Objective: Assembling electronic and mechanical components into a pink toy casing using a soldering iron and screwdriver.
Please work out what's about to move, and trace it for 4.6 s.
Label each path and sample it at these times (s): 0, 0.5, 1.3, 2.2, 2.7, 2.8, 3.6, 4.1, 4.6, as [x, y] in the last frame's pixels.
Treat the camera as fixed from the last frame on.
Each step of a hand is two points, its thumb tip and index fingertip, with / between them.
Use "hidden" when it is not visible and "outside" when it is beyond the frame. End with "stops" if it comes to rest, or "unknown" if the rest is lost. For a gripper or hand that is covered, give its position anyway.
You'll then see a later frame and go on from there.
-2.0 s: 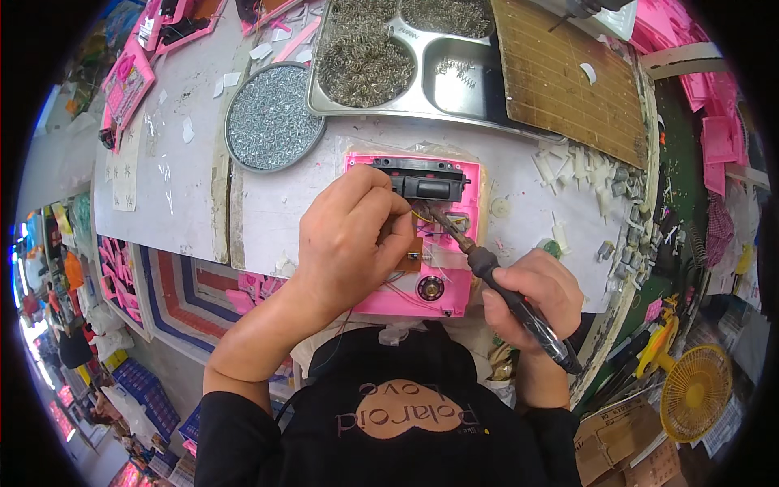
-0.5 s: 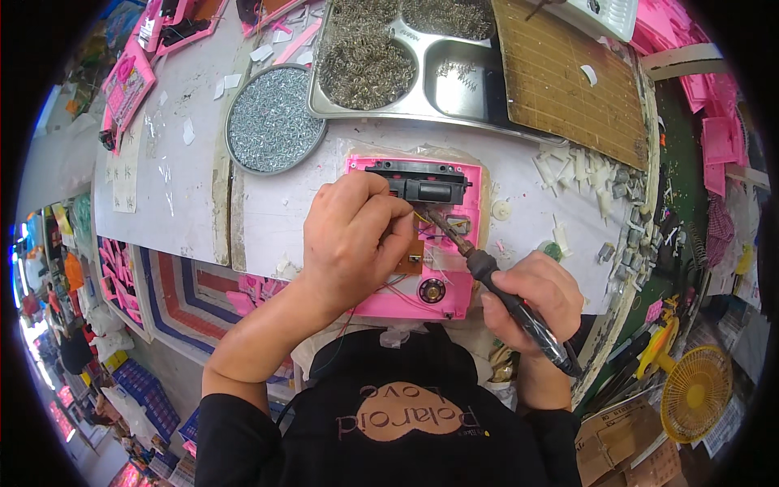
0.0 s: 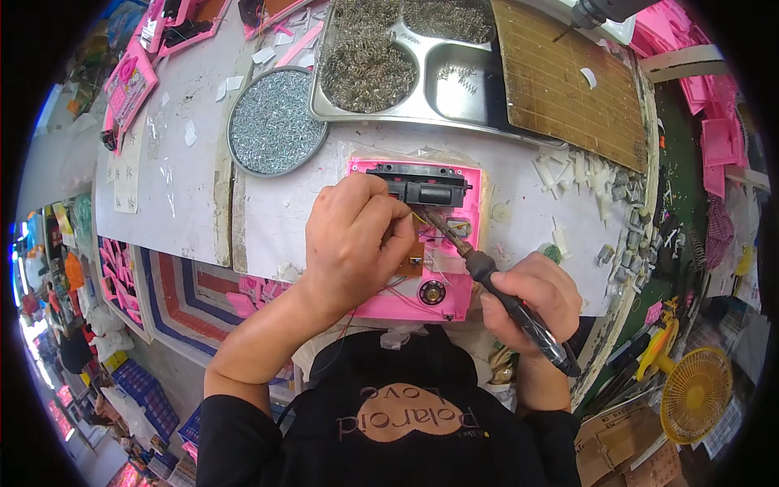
black-handled soldering iron: [499, 286] [508, 295] [520, 302] [498, 290] [496, 288] [496, 288] [506, 303] [522, 305] [521, 306]
right hand: [483, 290]/[500, 271] [490, 303]/[511, 285] [501, 308]/[525, 292] [478, 291]/[497, 277] [477, 289]/[496, 275] [477, 289]/[496, 275] [487, 305]/[506, 292] [502, 313]/[526, 301] [501, 313]/[526, 300]

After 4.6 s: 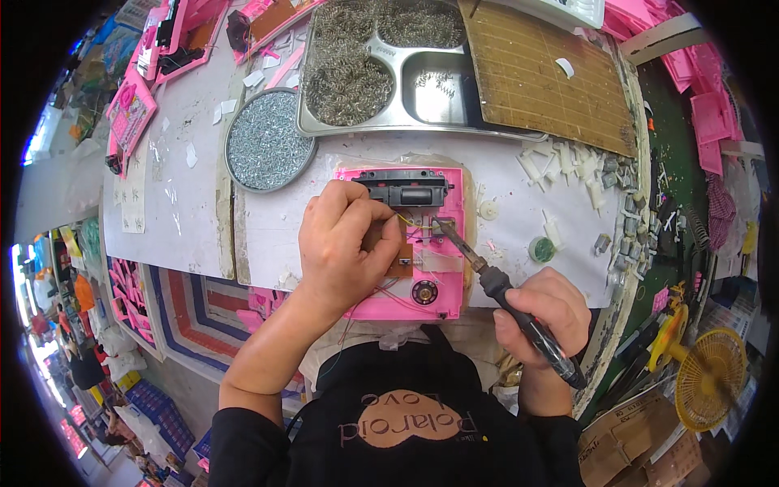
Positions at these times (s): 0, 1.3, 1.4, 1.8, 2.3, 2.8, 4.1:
black-handled soldering iron: [510, 298] [540, 289] [540, 290] [556, 274] [541, 330] [509, 329] [519, 332]
left hand: [384, 220]/[381, 214] [423, 282]/[435, 264] [424, 279]/[436, 262] [426, 264]/[431, 254] [415, 280]/[423, 270] [408, 281]/[418, 271] [409, 285]/[424, 277]
right hand: [492, 306]/[513, 291] [523, 297]/[546, 281] [525, 297]/[548, 281] [533, 297]/[556, 268] [539, 345]/[548, 320] [507, 337]/[509, 321] [519, 344]/[523, 328]

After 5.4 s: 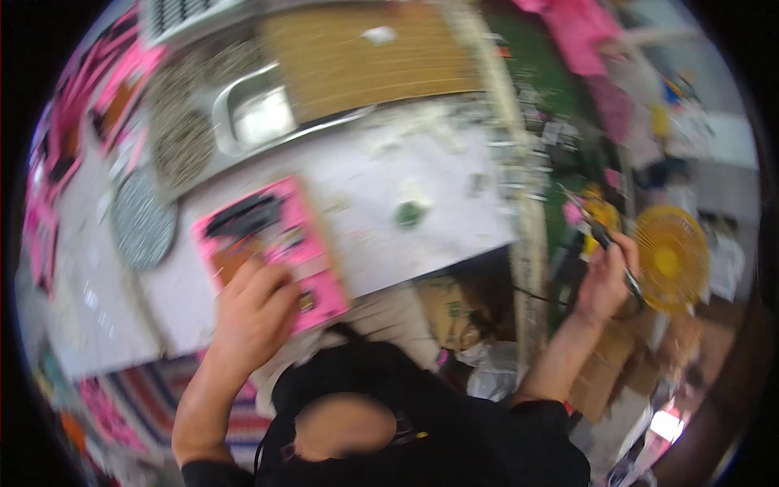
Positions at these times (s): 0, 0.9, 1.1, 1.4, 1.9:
left hand: [292, 302]/[297, 289] [282, 304]/[284, 285] [288, 303]/[292, 281] [283, 289]/[281, 263] [297, 275]/[291, 243]
right hand: [614, 249]/[615, 239] [532, 193]/[526, 173] [380, 231]/[375, 214] [307, 234]/[326, 225] [317, 232]/[325, 224]

